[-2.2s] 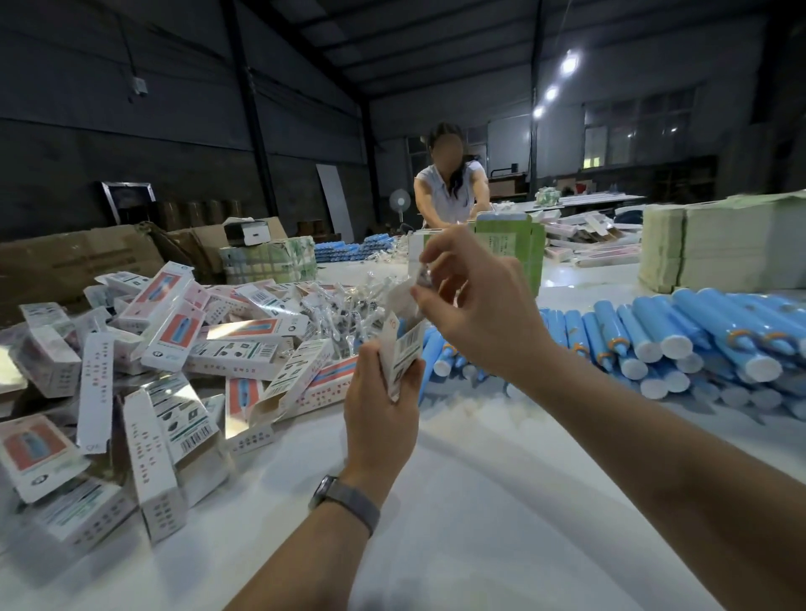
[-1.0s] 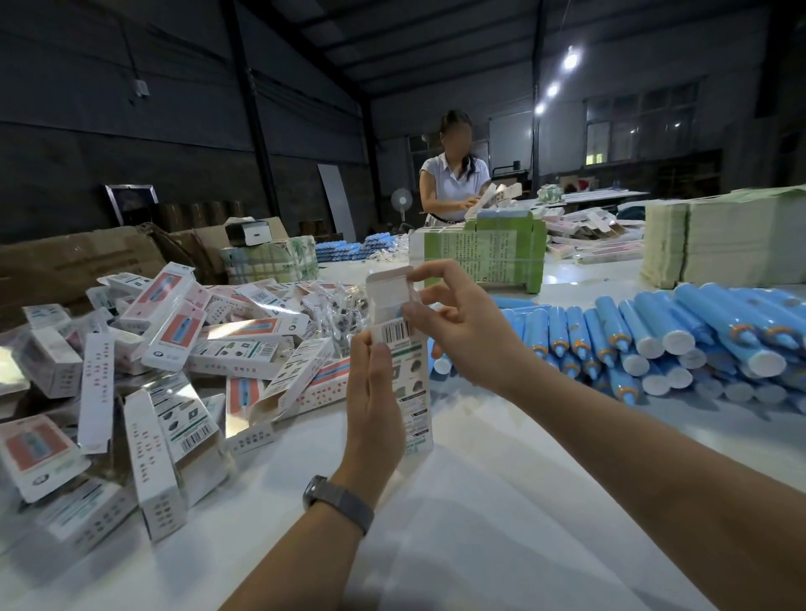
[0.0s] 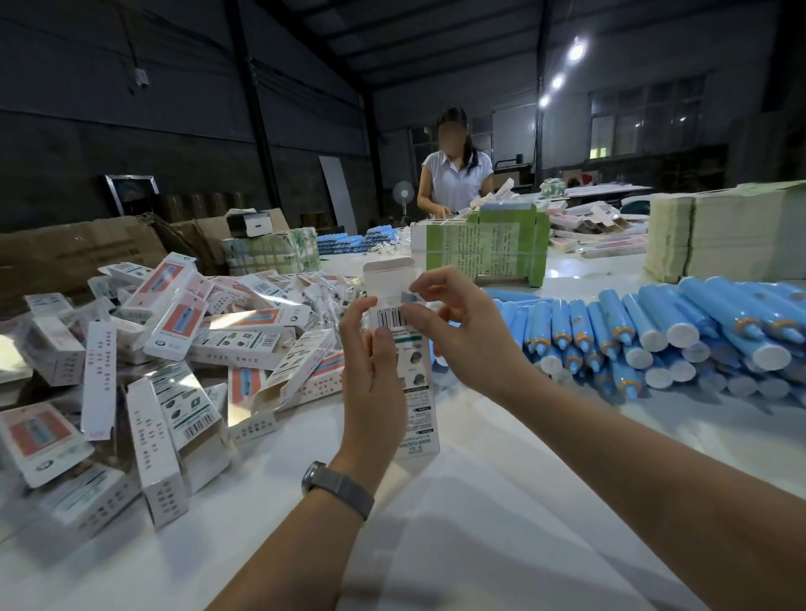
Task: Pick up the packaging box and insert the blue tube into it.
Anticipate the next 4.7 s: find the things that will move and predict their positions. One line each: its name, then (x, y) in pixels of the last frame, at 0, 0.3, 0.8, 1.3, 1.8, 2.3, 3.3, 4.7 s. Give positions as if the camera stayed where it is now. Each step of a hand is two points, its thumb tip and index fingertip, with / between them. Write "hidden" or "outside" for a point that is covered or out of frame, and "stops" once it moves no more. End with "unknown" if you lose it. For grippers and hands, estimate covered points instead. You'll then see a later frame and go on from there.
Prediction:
right hand: (402, 303)/(414, 293) (400, 304)/(409, 299) (401, 306)/(409, 302) (398, 305)/(415, 283) (401, 315)/(400, 307) (399, 309)/(393, 303) (396, 303)/(391, 297) (388, 310)/(408, 295)

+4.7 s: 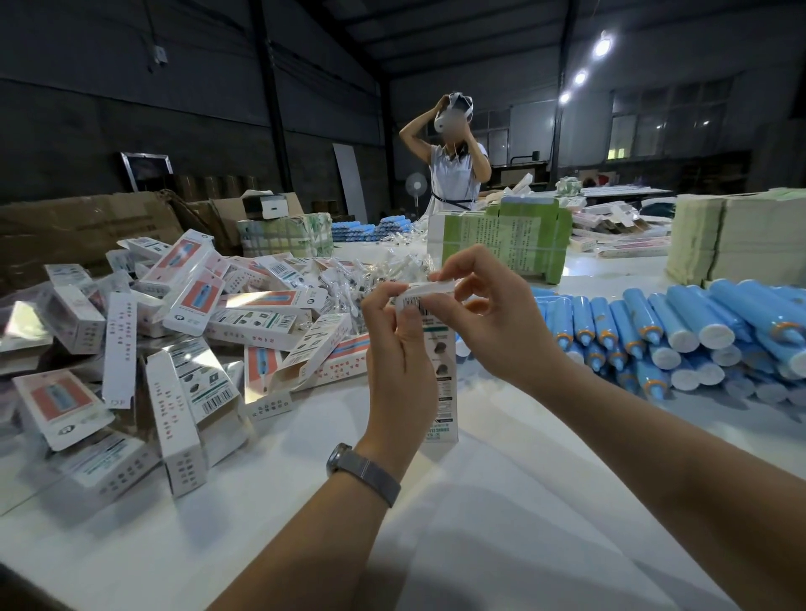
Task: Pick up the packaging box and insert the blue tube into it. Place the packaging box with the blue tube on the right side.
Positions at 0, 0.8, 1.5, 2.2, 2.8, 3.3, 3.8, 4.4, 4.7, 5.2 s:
white printed packaging box: (435, 363) (438, 364) (438, 365) (488, 356) outside outside hidden hidden hidden hidden
white printed packaging box: (312, 349) (312, 349) (312, 349) (312, 349) (312, 349) (312, 349) (312, 349) (323, 330) (348, 287) (442, 350)
left hand: (405, 301)/(414, 289) (408, 301)/(418, 274) (403, 299)/(410, 288) (433, 306)/(442, 278) unknown
right hand: (418, 294)/(441, 279) (421, 295)/(436, 290) (415, 293)/(434, 292) (462, 334)/(489, 239) outside outside (466, 361)/(459, 341) (438, 392)/(440, 381) (437, 388)/(438, 355) (438, 370)/(445, 342)

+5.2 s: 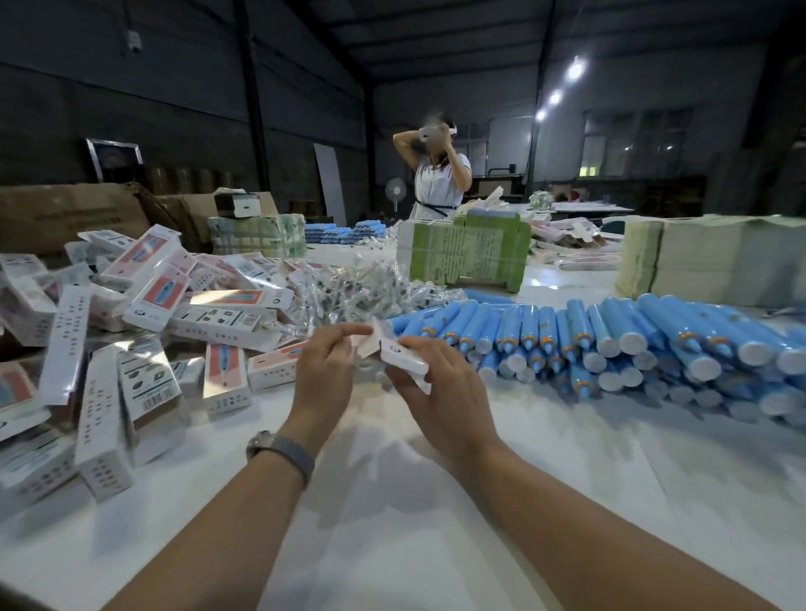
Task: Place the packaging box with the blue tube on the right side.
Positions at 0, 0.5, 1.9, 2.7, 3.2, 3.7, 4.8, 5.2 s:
white printed packaging box: (393, 350) (349, 316) (396, 352) (422, 340) (421, 339) (320, 304) (317, 303) (339, 306)
blue tube: hidden hidden (485, 313) (495, 247) (447, 291) hidden hidden hidden
left hand: (344, 349)/(373, 330) (377, 323)/(339, 310) (405, 335)/(391, 337) (432, 355)/(412, 347) (433, 356)/(414, 351) (337, 318)/(321, 316) (326, 321)/(308, 308) (348, 325)/(336, 321)
right hand: (390, 369)/(398, 343) (434, 360)/(437, 325) (499, 265)/(504, 264) (544, 186)/(547, 183) (452, 268)/(457, 258) (382, 317)/(374, 305) (344, 281)/(335, 275) (414, 251)/(414, 249)

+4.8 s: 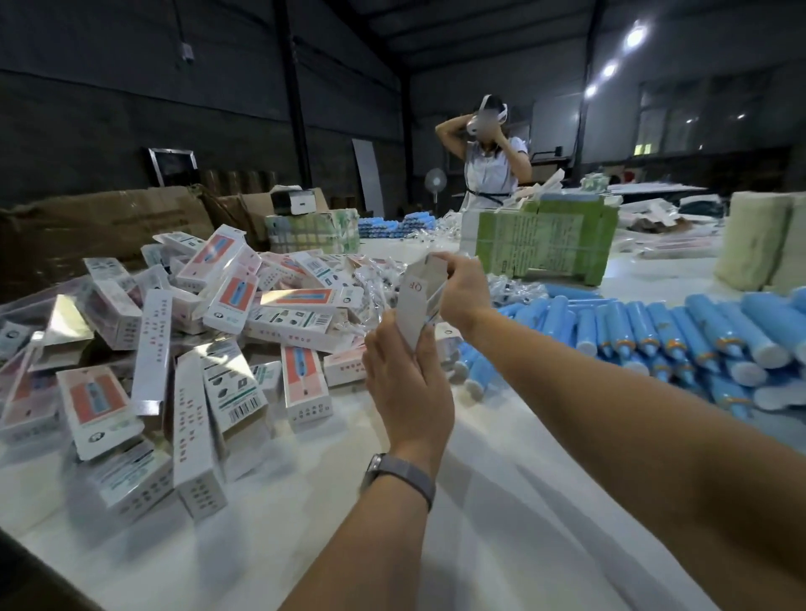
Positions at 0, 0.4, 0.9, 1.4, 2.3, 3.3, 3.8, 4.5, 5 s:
white printed packaging box: (419, 306) (445, 309) (508, 323) (521, 324) (581, 402) (620, 414) (628, 426) (640, 428) (650, 433)
small clear plastic accessory packet: hidden (553, 229) (573, 259) hidden hidden hidden hidden hidden hidden
left hand: (421, 325)/(395, 310) (448, 330)/(430, 324) (515, 349)/(488, 343) (524, 350)/(508, 342) (571, 352)/(563, 273) (606, 375)/(612, 328) (609, 375)/(609, 325) (622, 377)/(619, 309) (642, 387)/(661, 333)
right hand: (426, 279)/(414, 272) (535, 243)/(538, 240) (548, 274)/(572, 239) (558, 324)/(550, 289) (579, 387)/(612, 286) (617, 402)/(650, 335) (650, 376)/(666, 343) (666, 361)/(665, 336) (675, 355)/(674, 351)

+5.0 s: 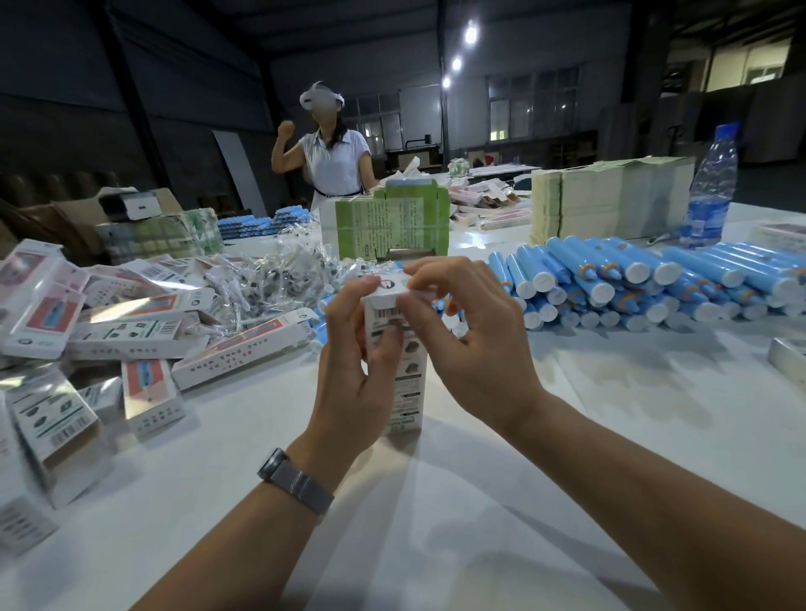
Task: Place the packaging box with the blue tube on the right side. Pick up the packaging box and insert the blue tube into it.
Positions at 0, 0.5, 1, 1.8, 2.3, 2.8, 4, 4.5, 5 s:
white printed packaging box: (397, 353) (393, 358) (398, 355) (409, 359) (406, 358) (403, 357) hidden hidden outside
left hand: (394, 321)/(384, 278) (394, 317)/(377, 282) (399, 325)/(377, 279) (410, 331)/(393, 286) (403, 327)/(388, 293) (402, 319)/(384, 289) unknown
right hand: (406, 293)/(410, 291) (399, 304)/(392, 294) (408, 301)/(398, 296) (427, 296)/(408, 292) (414, 296)/(427, 281) (410, 313)/(412, 292) unknown

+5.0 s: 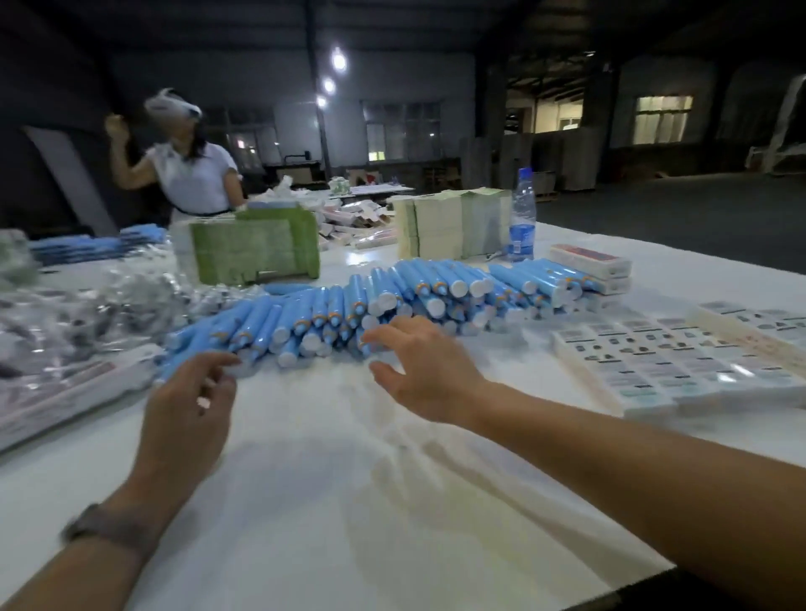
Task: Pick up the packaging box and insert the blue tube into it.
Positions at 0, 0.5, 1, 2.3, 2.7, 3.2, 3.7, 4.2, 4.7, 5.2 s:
white printed packaging box: (76, 397) (68, 388) (77, 389) (71, 346) (72, 347) (77, 353) (132, 352) (171, 373) (183, 373) (171, 372)
blue tube: hidden (143, 371) (143, 371) (143, 371) (160, 356) (138, 291) (201, 284) (226, 325) (220, 313) (147, 329)

